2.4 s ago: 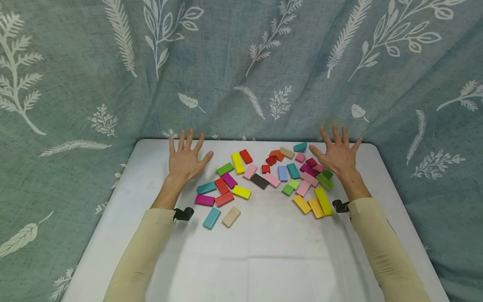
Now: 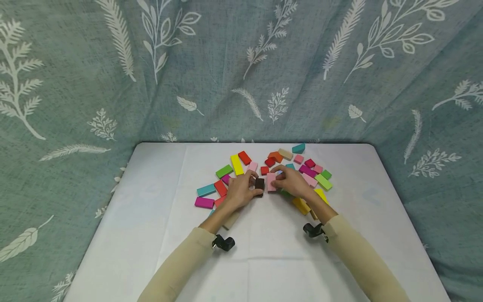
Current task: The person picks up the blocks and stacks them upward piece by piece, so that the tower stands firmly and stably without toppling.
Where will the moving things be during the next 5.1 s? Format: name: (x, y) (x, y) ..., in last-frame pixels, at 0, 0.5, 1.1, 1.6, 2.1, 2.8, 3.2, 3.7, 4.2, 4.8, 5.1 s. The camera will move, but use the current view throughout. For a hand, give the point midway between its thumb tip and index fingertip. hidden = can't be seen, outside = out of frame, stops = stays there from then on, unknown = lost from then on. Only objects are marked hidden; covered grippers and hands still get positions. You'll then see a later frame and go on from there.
dark brown block: (260, 185) (260, 214) (261, 220) stops
pink block: (271, 182) (276, 217) (271, 220) stops
beige wooden block: (231, 221) hidden hidden hidden hidden (233, 217) (242, 219) (251, 220) stops
orange-yellow block: (301, 206) (301, 206) (301, 206) (301, 206) (300, 205) (298, 203) (286, 214) (280, 219) stops
left hand: (251, 183) (254, 208) (255, 213) (255, 213) (237, 206) (228, 217) (236, 214) (245, 215) stops
right hand: (262, 178) (267, 210) (262, 214) (262, 213) (278, 200) (286, 203) (277, 208) (270, 215) (270, 215) (290, 188) (292, 187)

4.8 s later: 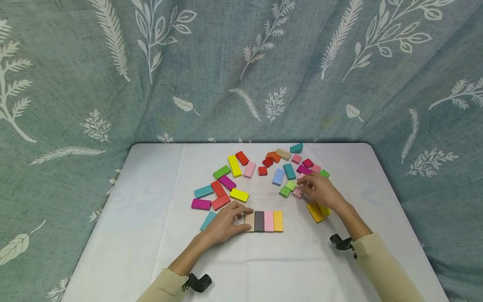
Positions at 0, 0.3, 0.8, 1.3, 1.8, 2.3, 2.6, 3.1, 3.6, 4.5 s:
pink block: (298, 192) (299, 191) (299, 195) (260, 203) (254, 206) stops
pink block: (306, 179) (306, 179) (306, 179) (306, 179) (306, 179) (306, 179) (305, 179) (303, 179) (294, 179) (272, 207)
right hand: (288, 189) (290, 187) (290, 192) (253, 201) (246, 203) (251, 198) (277, 184) (297, 180) (285, 180) (264, 204)

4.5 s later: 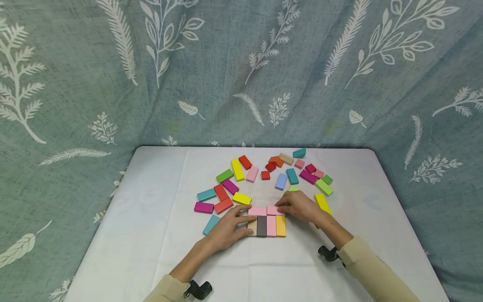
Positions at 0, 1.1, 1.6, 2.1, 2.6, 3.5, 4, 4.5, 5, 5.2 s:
light blue block: (281, 181) (281, 181) (281, 181) (282, 182) (276, 186) (258, 242) stops
right hand: (267, 208) (269, 196) (272, 178) (273, 181) (270, 185) (254, 241) (252, 241) (251, 238) stops

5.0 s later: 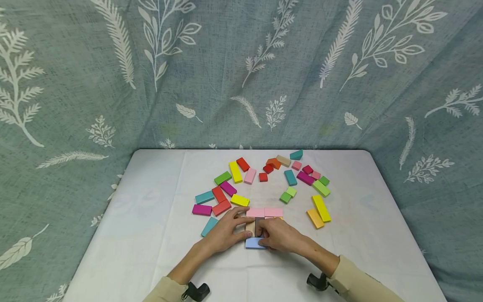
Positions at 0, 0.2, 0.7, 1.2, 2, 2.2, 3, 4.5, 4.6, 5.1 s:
orange-yellow block: (315, 218) (315, 218) (315, 218) (314, 218) (285, 248) (284, 247) (285, 245) (276, 244) stops
right hand: (249, 239) (251, 237) (296, 208) (300, 216) (272, 241) (273, 243) (271, 234) (261, 228) stops

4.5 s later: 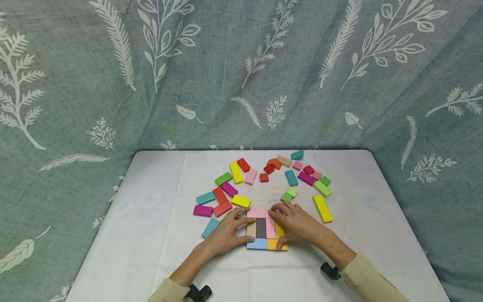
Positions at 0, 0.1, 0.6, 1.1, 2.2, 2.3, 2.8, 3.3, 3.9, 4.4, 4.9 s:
light green block: (322, 188) (322, 188) (322, 188) (322, 188) (320, 188) (319, 188) (301, 197) (279, 227) stops
right hand: (262, 229) (262, 229) (261, 229) (267, 214) (313, 187) (312, 186) (291, 192) (270, 220) (270, 219) (268, 218) (268, 214)

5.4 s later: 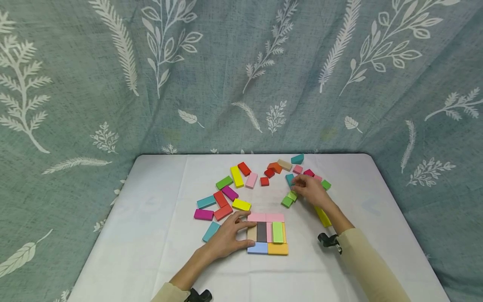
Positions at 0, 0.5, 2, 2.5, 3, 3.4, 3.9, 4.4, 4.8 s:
teal block: (290, 180) (289, 179) (261, 216) (259, 230) stops
right hand: (282, 185) (281, 178) (252, 209) (248, 222) (247, 223) (246, 223) (246, 222) stops

